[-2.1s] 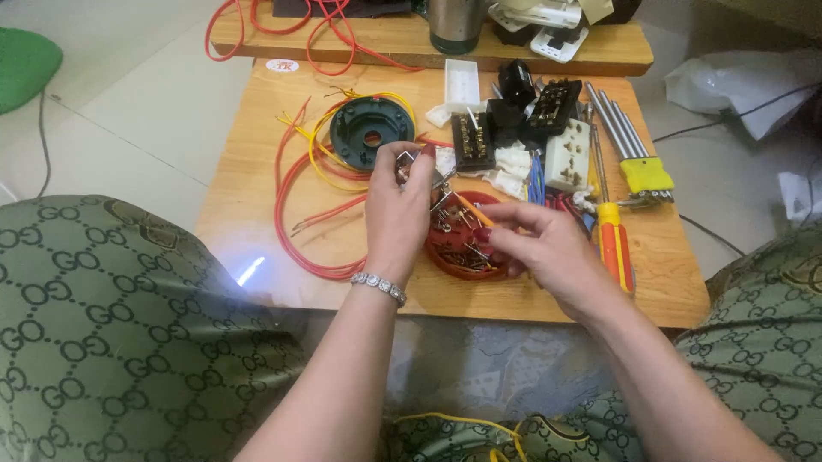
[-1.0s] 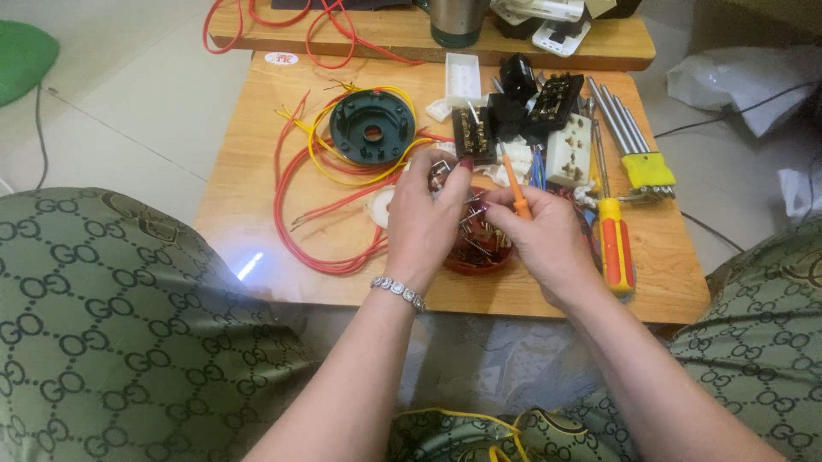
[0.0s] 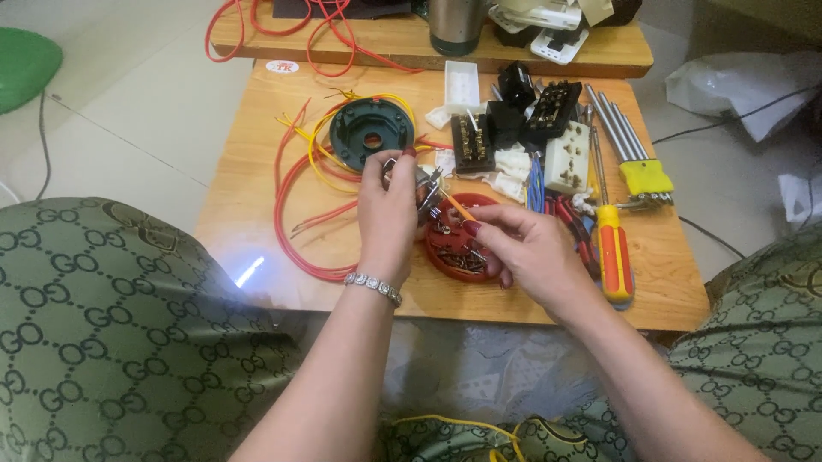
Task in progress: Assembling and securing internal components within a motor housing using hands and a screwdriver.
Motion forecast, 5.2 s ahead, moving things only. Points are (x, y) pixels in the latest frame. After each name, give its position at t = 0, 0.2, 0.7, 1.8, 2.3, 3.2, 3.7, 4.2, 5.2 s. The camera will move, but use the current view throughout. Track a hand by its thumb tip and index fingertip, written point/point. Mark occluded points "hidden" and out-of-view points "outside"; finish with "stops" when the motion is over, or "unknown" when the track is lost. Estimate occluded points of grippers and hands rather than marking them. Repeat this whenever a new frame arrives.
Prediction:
small orange screwdriver: (464, 212) (464, 214) (465, 213) (473, 218) (468, 215) (477, 219) (472, 219) (478, 224) (503, 206)
gray motor stator: (416, 184) (418, 187) (422, 182) (425, 183) (424, 185) (426, 185) (426, 188) (429, 191) (452, 196)
metal motor end bracket: (390, 168) (392, 170) (396, 165) (399, 166) (399, 168) (401, 168) (401, 169) (405, 172) (432, 176)
left hand: (412, 157)/(409, 159) (413, 153)/(410, 157) (418, 151)/(413, 154) (425, 157)/(419, 153) (425, 159)/(418, 156) (427, 160)/(419, 155) (434, 160)/(422, 158) (436, 164)/(422, 162) (458, 170)/(454, 163)
right hand: (482, 232)/(471, 213) (481, 237)/(473, 217) (481, 228)/(464, 224) (479, 238)/(478, 211) (486, 233)/(474, 212) (482, 239)/(477, 213) (481, 240)/(476, 215) (484, 251)/(476, 216) (479, 223)/(475, 211)

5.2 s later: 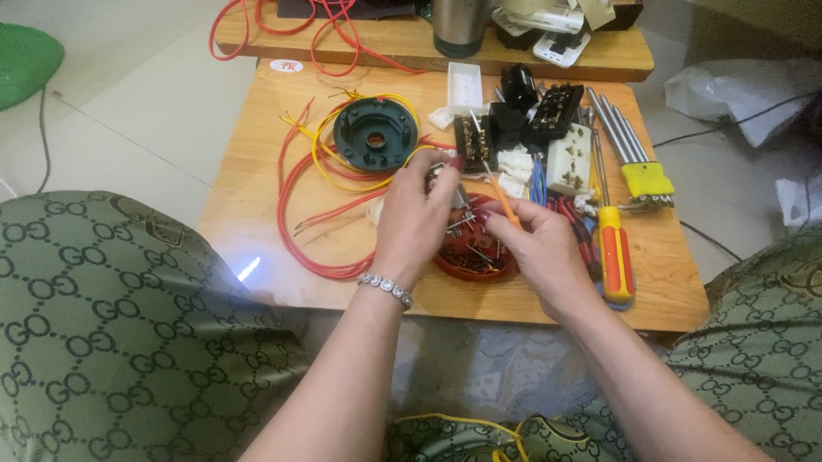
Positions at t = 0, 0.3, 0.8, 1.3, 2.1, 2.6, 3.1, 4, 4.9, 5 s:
small orange screwdriver: (506, 205) (509, 206) (501, 228) (509, 219) (457, 224) (451, 228) (450, 231) (454, 228) (457, 222) (463, 223)
gray motor stator: (456, 195) (465, 198) (415, 178) (429, 170) (410, 178) (412, 180) (420, 177) stops
metal motor end bracket: (437, 175) (444, 179) (382, 165) (398, 164) hidden hidden hidden hidden hidden hidden
left hand: (462, 169)/(458, 163) (471, 168)/(465, 165) (392, 149)/(394, 152) (417, 149)/(398, 143) (396, 151)/(407, 161) (396, 156)/(400, 163) (404, 151)/(405, 151) (397, 150)/(395, 148) stops
right hand: (482, 222)/(478, 211) (482, 222)/(482, 212) (484, 244)/(486, 236) (493, 231)/(491, 213) (482, 243)/(465, 219) (484, 247)/(466, 224) (472, 241)/(454, 225) (478, 247)/(461, 225) (483, 236)/(471, 227) (493, 233)/(476, 247)

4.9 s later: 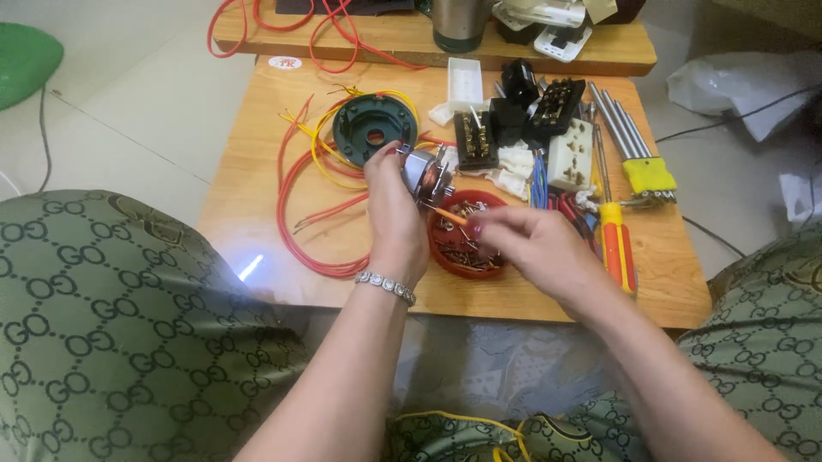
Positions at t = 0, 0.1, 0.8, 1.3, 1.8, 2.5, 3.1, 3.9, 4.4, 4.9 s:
small orange screwdriver: (457, 219) (463, 221) (474, 216) (485, 219) (488, 221) (477, 218) (497, 226) (471, 219) (472, 221) (468, 226)
gray motor stator: (419, 171) (419, 168) (426, 166) (426, 167) (429, 165) (436, 162) (446, 171) (440, 174) (446, 177) (445, 181)
metal motor end bracket: hidden hidden (393, 162) (394, 163) (395, 164) (402, 160) (416, 162) (406, 172) (414, 174) (414, 182)
left hand: (395, 146)/(397, 139) (397, 144)/(395, 142) (401, 142)/(398, 145) (402, 144)/(399, 146) (407, 143)/(403, 142) (419, 137)/(400, 144) (444, 141)/(424, 138) (436, 151)/(410, 151) (444, 159)/(417, 154) (444, 167)/(416, 162)
right hand: (484, 234)/(471, 225) (493, 231)/(477, 245) (512, 226)/(494, 226) (503, 241)/(489, 219) (489, 244)/(481, 216) (486, 239)/(471, 210) (503, 248)/(490, 224) (481, 240)/(469, 200) (478, 241)/(462, 200) (476, 244)/(463, 207)

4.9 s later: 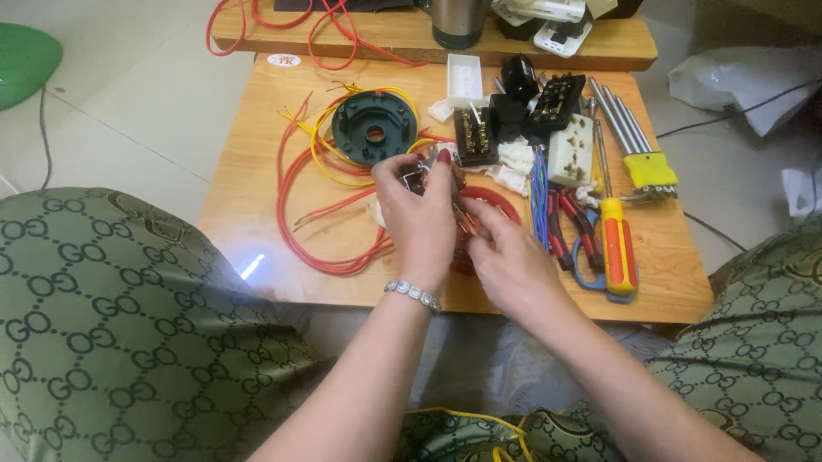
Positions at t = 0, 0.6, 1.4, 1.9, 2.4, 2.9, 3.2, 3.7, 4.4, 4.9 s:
small orange screwdriver: (467, 223) (474, 216) (471, 222) (475, 216) (483, 219) (485, 217) (501, 221) (533, 209) (530, 215) (510, 215)
gray motor stator: (444, 178) (427, 175) (430, 180) (433, 179) (438, 178) (440, 182) (442, 182) (452, 178) (456, 184) (437, 180)
metal motor end bracket: (414, 180) (392, 174) (396, 172) (399, 171) (405, 170) (411, 170) (412, 169) (422, 168) (426, 173) (406, 170)
left hand: (443, 164)/(415, 159) (416, 143)/(404, 151) (419, 149)/(408, 153) (423, 145)/(410, 153) (432, 150)/(416, 153) (453, 154)/(428, 147) (452, 155)/(422, 148) (450, 160)/(428, 143) (461, 169)/(435, 149) (444, 162)/(414, 148)
right hand: (476, 242)/(463, 205) (494, 238)/(476, 215) (503, 242)/(484, 232) (509, 231)/(484, 220) (511, 238)/(493, 218) (515, 232)/(494, 217) (505, 235)/(493, 212) (491, 222)/(485, 211) (481, 218)/(483, 209) (474, 232)/(475, 220)

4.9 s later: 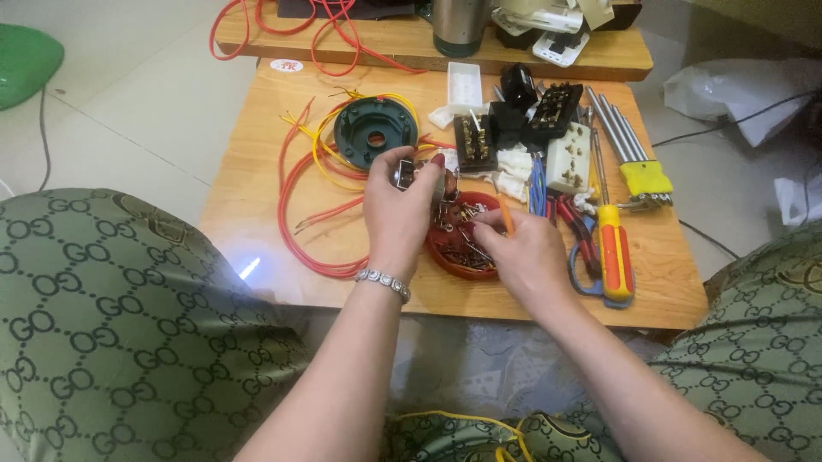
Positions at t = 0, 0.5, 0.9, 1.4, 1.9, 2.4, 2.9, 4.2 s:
small orange screwdriver: (507, 218) (530, 205) (525, 215) (530, 218) (523, 232) (512, 245) (512, 242) (521, 221)
gray motor stator: (437, 184) (451, 182) (469, 190) (476, 190) (480, 196) (475, 196) (477, 191) (485, 186)
metal motor end bracket: (406, 173) (420, 172) (443, 175) (454, 172) (454, 169) (450, 168) (455, 165) (453, 161)
left hand: (443, 166)/(414, 152) (443, 155)/(432, 147) (473, 171)/(466, 151) (483, 169)/(477, 143) (481, 155)/(482, 137) (473, 150)/(475, 154) (494, 158)/(479, 151) (478, 146)/(477, 144)
right hand: (473, 234)/(473, 223) (499, 179)/(487, 195) (480, 188)/(479, 190) (487, 192)/(487, 181) (506, 196)/(487, 200) (493, 198)/(482, 213) (493, 189)/(480, 203) (469, 203)/(474, 191)

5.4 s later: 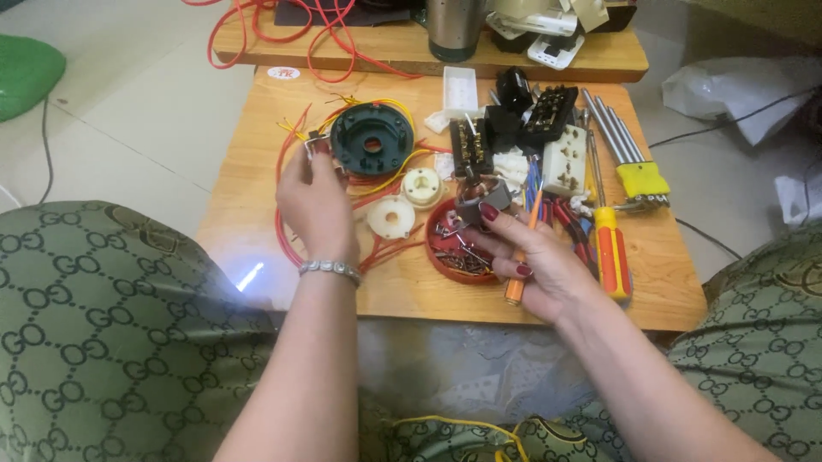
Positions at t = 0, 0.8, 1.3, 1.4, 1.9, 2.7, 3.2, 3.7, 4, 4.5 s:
gray motor stator: (487, 203) (487, 202) (486, 200) (486, 201) (473, 177) (326, 153) (337, 174) (347, 187) (336, 194) (337, 186)
copper-wound motor rotor: (474, 184) (474, 185) (474, 187) (476, 187) (489, 212) (495, 198) stops
metal motor end bracket: (317, 144) (374, 165) (364, 184) stops
left hand: (325, 150)/(312, 142) (394, 155)/(386, 140) (512, 229)/(489, 152) (505, 233)/(486, 152) (494, 208)/(478, 152) (329, 135)/(332, 141) (361, 195)/(343, 160) (360, 203)/(341, 173) (343, 207)/(324, 176) (364, 188)/(325, 154)
right hand: (486, 210)/(484, 203) (486, 211)/(488, 206) (497, 216)/(495, 216) (501, 205)/(492, 214) (512, 191)/(492, 200) (522, 191)/(506, 198) stops

